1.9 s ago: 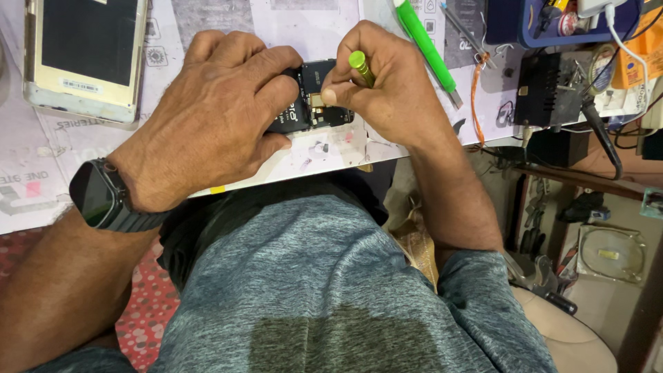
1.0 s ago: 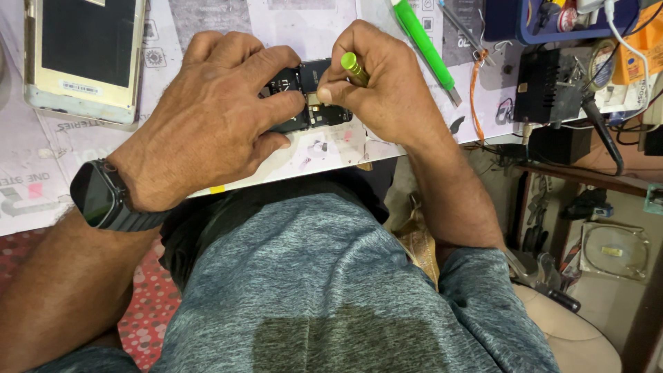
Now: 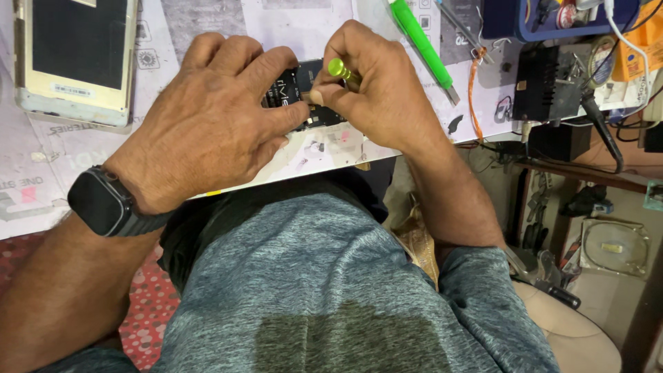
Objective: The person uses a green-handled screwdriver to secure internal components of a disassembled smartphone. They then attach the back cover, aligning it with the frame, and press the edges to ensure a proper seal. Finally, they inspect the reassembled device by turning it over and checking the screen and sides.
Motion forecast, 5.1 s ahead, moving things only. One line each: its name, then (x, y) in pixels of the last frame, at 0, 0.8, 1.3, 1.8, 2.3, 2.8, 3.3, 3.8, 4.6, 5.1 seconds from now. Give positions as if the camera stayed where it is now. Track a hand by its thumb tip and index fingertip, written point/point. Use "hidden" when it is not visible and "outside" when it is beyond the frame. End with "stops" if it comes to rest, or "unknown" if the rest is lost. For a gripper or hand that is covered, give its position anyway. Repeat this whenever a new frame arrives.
smartphone body with exposed battery and white front: (287, 98) (290, 98) (289, 99) (285, 98) (274, 107) (275, 104) stops
slim yellow-green screwdriver: (346, 75) (328, 95) (345, 96) (334, 128) (319, 155) (319, 156) (317, 153) (318, 154) (326, 154) (337, 148)
left hand: (283, 133)/(299, 110) (283, 131)/(305, 109) (281, 131)/(302, 109) (280, 133)/(303, 106) (273, 141)/(296, 116) (268, 148)/(289, 120) (271, 146)/(288, 108) (271, 142)/(283, 88) (268, 140)/(292, 110) (265, 137)/(290, 113)
right hand: (318, 86)/(333, 71) (314, 106)/(309, 90) (323, 108)/(325, 99) (317, 120)/(317, 101) (315, 148)/(303, 117) (312, 150)/(303, 117) (311, 147)/(302, 113) (309, 145)/(304, 114) (307, 143)/(313, 112) (312, 136)/(323, 107)

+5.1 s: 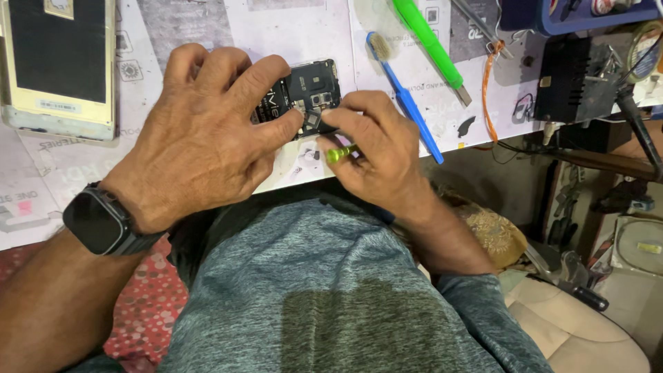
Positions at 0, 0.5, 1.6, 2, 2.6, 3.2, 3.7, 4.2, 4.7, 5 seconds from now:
smartphone body with exposed battery and white front: (282, 104) (284, 103) (284, 106) (282, 106) (281, 107) (283, 108) (286, 107) (283, 95) (300, 102) (297, 98)
slim yellow-green screwdriver: (343, 153) (336, 135) (339, 118) (324, 126) (320, 133) (339, 145) (375, 112) (380, 126) (426, 73) (405, 40)
left hand: (268, 141)/(294, 117) (281, 144)/(303, 109) (282, 151)/(286, 92) (282, 149)/(285, 81) (284, 150)/(286, 79) (281, 150)/(283, 80) (290, 147)/(274, 68) (288, 138)/(271, 64) (312, 120)/(306, 79) (296, 94)/(308, 77)
right hand: (318, 139)/(329, 111) (336, 128)/(320, 106) (320, 111)/(320, 81) (327, 117)/(301, 89) (329, 128)/(300, 89) (348, 134)/(320, 95) (376, 114)/(360, 96) (351, 107)/(364, 64) (353, 79)/(360, 28) (365, 49)/(372, 37)

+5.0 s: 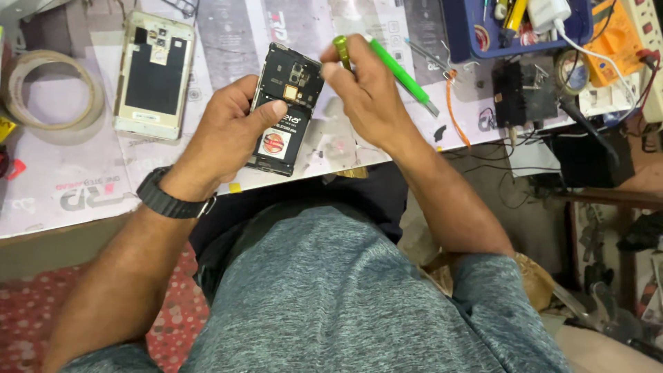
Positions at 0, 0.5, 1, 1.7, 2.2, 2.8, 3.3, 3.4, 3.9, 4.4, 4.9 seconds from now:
smartphone body with exposed battery and white front: (284, 110) (261, 104) (270, 106) (274, 118) (246, 96) (123, 38) (137, 47) (146, 47) (179, 72) (225, 84) (221, 81)
gold phone back cover: (154, 76) (154, 76) (154, 76) (156, 95) (236, 79) (333, 61) (296, 112) (296, 112) (302, 122) (301, 109) (293, 102)
slim yellow-green screwdriver: (343, 54) (379, 37) hidden hidden (348, 68) stops
left hand: (282, 106)/(290, 96) (260, 100)/(261, 88) (265, 105)/(259, 81) (271, 107)/(261, 75) (240, 96)/(238, 71) (62, 22)/(80, 19) (91, 36)/(97, 28) (112, 38)/(108, 26) (144, 54)/(186, 30) (243, 88)/(246, 57) (247, 88)/(240, 58)
right hand: (326, 71)/(329, 63) (377, 60)/(384, 39) (269, 63)/(260, 41) (164, 91)/(129, 68) unknown

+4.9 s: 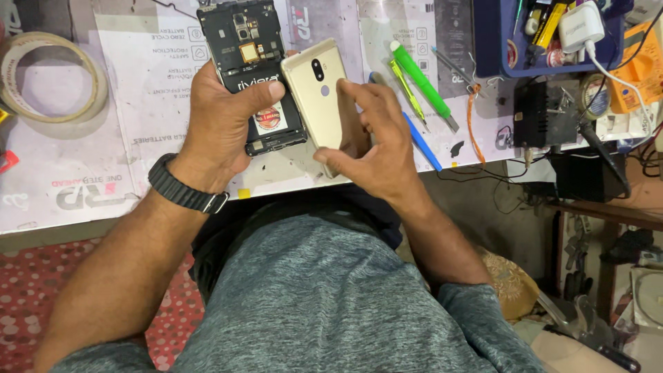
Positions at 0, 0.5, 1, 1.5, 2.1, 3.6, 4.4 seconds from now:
smartphone body with exposed battery and white front: (254, 78) (258, 77) (275, 79) (267, 77) (284, 69) (272, 62) (314, 100)
gold phone back cover: (324, 107) (340, 97) (364, 95) (295, 65) (286, 64) (270, 56) (314, 105)
left hand: (281, 88)/(276, 55) (230, 60)/(283, 47) (178, 48)/(293, 42) (182, 49)/(290, 24) (193, 57)/(287, 25) (271, 73)/(282, 31) (291, 113)/(289, 87)
right hand: (322, 153)/(349, 78) (350, 155)/(360, 81) (358, 151)/(370, 76) (301, 130)/(321, 53) (289, 125)/(310, 54) (281, 121)/(322, 45) (344, 113)/(355, 96)

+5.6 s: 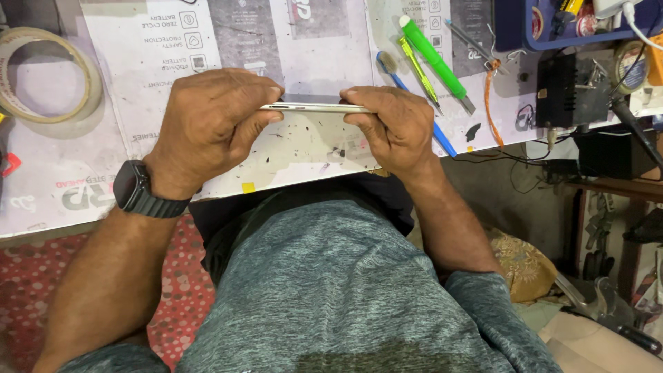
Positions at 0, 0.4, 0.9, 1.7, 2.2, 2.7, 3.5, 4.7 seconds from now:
smartphone body with exposed battery and white front: (316, 104) (308, 95) (311, 107) (320, 99) (316, 94) (308, 92) (352, 87) (314, 117)
gold phone back cover: (316, 109) (308, 98) (311, 102) (320, 97) (317, 91) hidden hidden hidden
left hand: (283, 116)/(274, 97) (277, 100)/(264, 77) (261, 70)/(258, 78) (298, 106)/(290, 91) (295, 104)/(285, 87) (276, 95)/(256, 53) (221, 42)/outside outside
right hand: (342, 117)/(352, 96) (349, 105)/(355, 93) (348, 116)/(341, 94) (338, 110)/(341, 75) (341, 102)/(343, 81) (349, 94)/(353, 75) (395, 96)/(387, 61) (335, 134)/(348, 108)

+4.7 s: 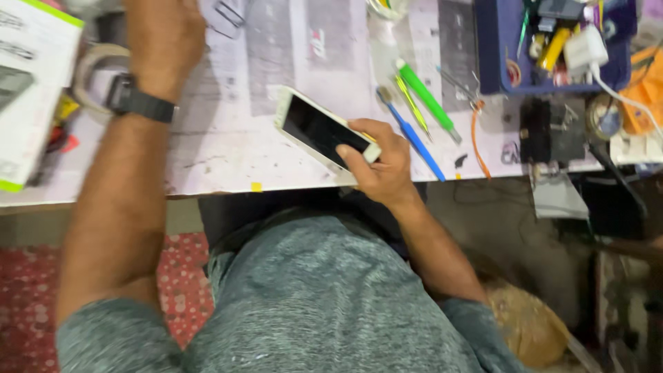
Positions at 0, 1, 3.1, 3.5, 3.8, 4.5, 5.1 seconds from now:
smartphone body with exposed battery and white front: (326, 131) (333, 121) (340, 112) (366, 92) (353, 96) (348, 102) (343, 96)
small SIM card tray: hidden hidden hidden (296, 72) (308, 84) (321, 83) (324, 87)
left hand: outside/(184, 0) (237, 23)/outside unknown
right hand: (343, 146)/(355, 124) (350, 136)/(362, 111) (358, 130)/(367, 111) (402, 117)/(386, 89) (386, 127)/(369, 93) (385, 122)/(354, 103) (381, 119)/(352, 95)

